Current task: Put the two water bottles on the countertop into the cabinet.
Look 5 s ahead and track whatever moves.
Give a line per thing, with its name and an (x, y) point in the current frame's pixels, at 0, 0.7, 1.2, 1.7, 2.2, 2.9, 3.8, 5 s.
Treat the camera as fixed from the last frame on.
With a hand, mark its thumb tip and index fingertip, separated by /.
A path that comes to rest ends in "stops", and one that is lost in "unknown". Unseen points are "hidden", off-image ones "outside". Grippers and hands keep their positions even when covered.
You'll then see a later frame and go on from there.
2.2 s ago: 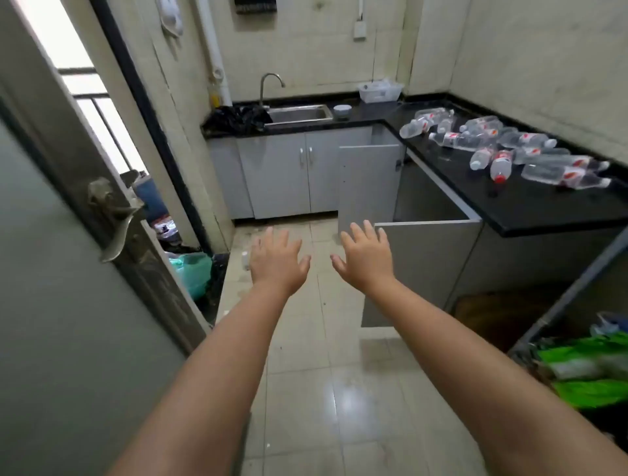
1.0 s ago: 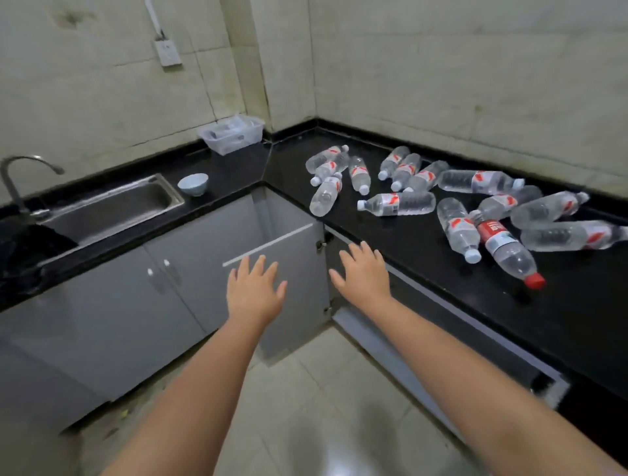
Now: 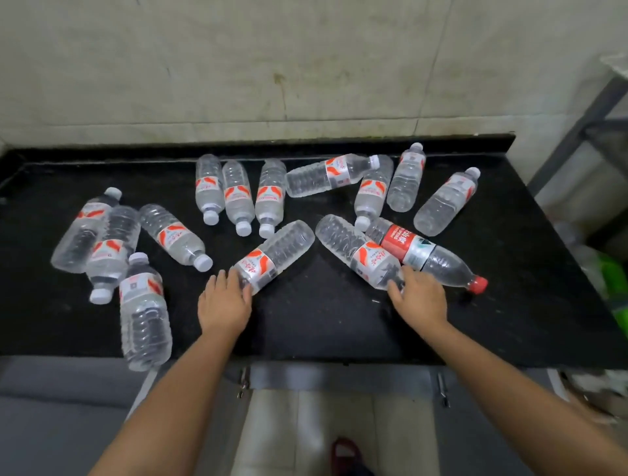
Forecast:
clear water bottle with white cap: (273, 255) (267, 263) (268, 324) outside (380, 399) (388, 359) (407, 344) hidden
clear water bottle with white cap: (357, 251) (357, 250) (369, 346) outside (407, 398) (420, 347) (420, 346) hidden
left hand: (247, 283)/(232, 270) (236, 292)/(235, 293) (263, 305)/(257, 268) outside/(349, 458) (375, 394)/(380, 383) (392, 345)/(395, 335) (413, 332)/(412, 325) (400, 411)/(388, 370)
right hand: (391, 278)/(402, 277) (384, 278)/(390, 269) (382, 328)/(378, 295) (442, 469)/(421, 439) (417, 398)/(412, 382) (426, 341)/(423, 333) (426, 333)/(424, 320) (437, 421)/(437, 407)

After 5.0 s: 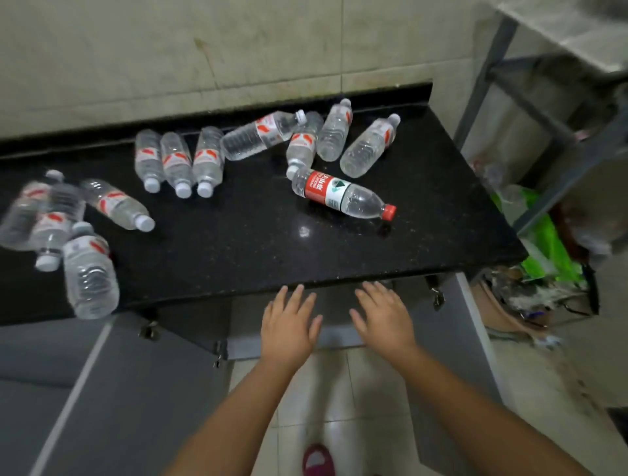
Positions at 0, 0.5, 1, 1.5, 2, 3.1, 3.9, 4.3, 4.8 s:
water bottle with red cap and red label: (341, 194) (342, 200) (369, 207) (390, 197) (395, 177) (320, 386) (344, 315) (348, 298) (348, 295)
clear water bottle with white cap: (369, 146) (369, 146) (369, 146) (367, 162) (368, 147) (252, 400) (314, 324) stops
left hand: (318, 311)/(311, 284) (302, 206)/(297, 187) (347, 145)/(348, 133) (407, 124)/(393, 120) (405, 103)/(401, 97) (258, 379)/(256, 349) (314, 321)/(309, 314) (313, 315)/(310, 304) (317, 308)/(313, 299)
right hand: (353, 317)/(360, 313) (374, 211)/(384, 194) (415, 204)/(409, 191) (446, 153)/(440, 151) (443, 119)/(436, 117) (327, 359)/(315, 348) (346, 306)/(343, 305) (347, 288)/(349, 288) (346, 287)/(345, 282)

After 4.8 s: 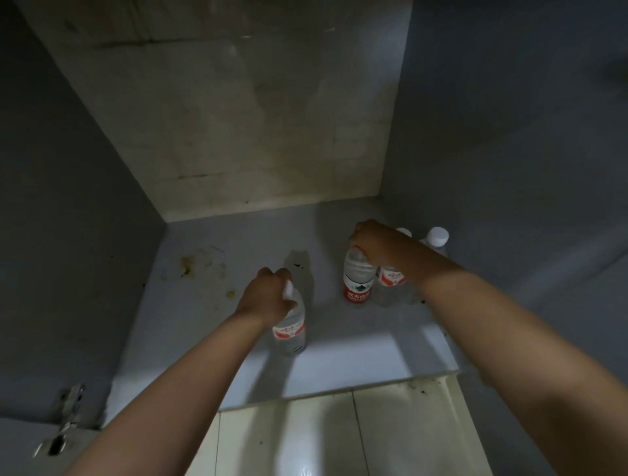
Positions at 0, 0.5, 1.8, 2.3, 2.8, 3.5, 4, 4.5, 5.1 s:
clear water bottle with white cap: (289, 324) (330, 282) (323, 275) stops
left hand: (296, 297)/(286, 280) (336, 258)/(321, 240) (262, 363)/(260, 323) unknown
right hand: (357, 253)/(353, 248) (359, 249)/(350, 233) (357, 451)/(353, 373) unknown

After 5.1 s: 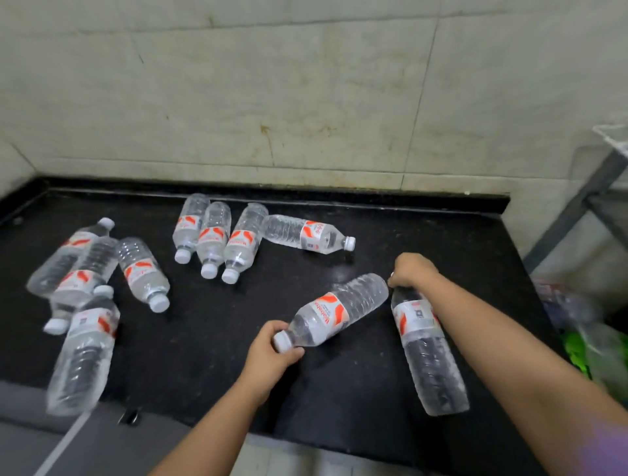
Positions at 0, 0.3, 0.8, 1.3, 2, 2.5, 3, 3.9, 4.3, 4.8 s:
clear water bottle with white cap: (334, 310) (327, 324) outside outside (275, 451) (273, 440) (275, 441) (309, 400) (309, 398) (304, 395)
clear water bottle with white cap: (428, 348) (437, 379) outside outside (316, 432) (322, 405) (322, 404) (325, 404) (325, 404) (319, 403)
left hand: (297, 354)/(293, 336) (312, 334)/(309, 307) outside outside (278, 438)/(275, 427) (272, 423)/(269, 411) (275, 429)/(274, 414) (313, 387)/(312, 375) (314, 385)/(313, 371) (289, 415)/(290, 395)
right hand: (391, 288)/(397, 284) (394, 303)/(395, 290) outside outside (320, 425)/(320, 416) (325, 395)/(326, 384) (324, 388)/(323, 376) (328, 389)/(327, 370) (328, 388)/(325, 368) (304, 413)/(310, 391)

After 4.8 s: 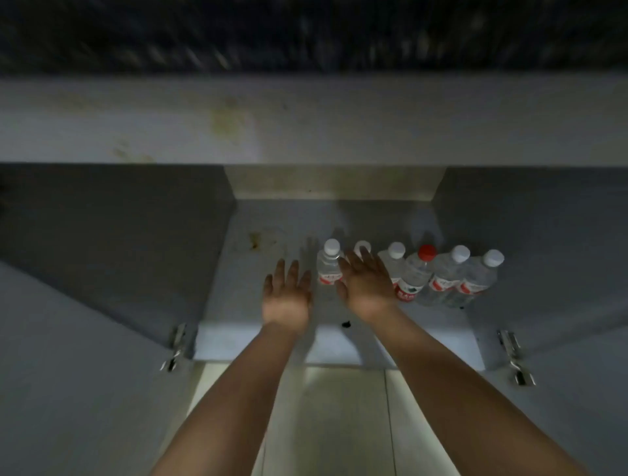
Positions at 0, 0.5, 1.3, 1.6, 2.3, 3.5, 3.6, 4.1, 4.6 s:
clear water bottle with white cap: outside outside outside outside outside hidden hidden outside (229, 334)
clear water bottle with white cap: outside outside outside outside outside hidden hidden outside (275, 321)
left hand: (310, 287)/(306, 263) outside/(114, 345) unknown
right hand: (337, 280)/(340, 251) (310, 466)/(335, 375) unknown

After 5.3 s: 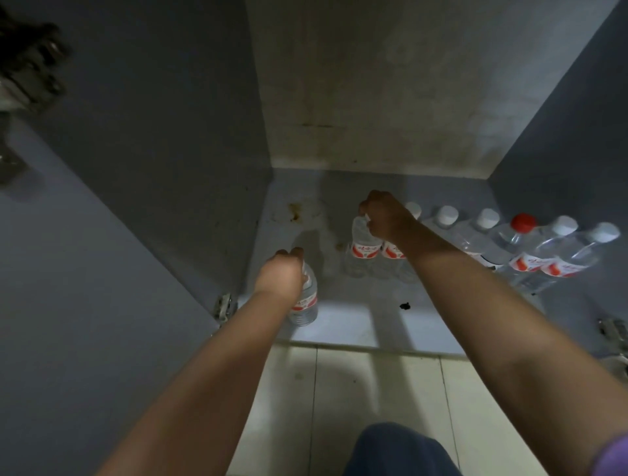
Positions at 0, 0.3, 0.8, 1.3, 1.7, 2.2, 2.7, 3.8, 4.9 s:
clear water bottle with white cap: (303, 296) (307, 289) (347, 240) (341, 213) stops
clear water bottle with white cap: (364, 246) (366, 241) (372, 240) (376, 220) stops
left hand: (304, 272)/(293, 253) (308, 259)/(303, 242) (343, 215)/(339, 204) (343, 219)/(338, 183) (296, 285)/(293, 257) unknown
right hand: (370, 220)/(361, 208) (369, 224)/(357, 203) (372, 216)/(362, 189) (369, 221)/(365, 189) (359, 278)/(366, 244) unknown

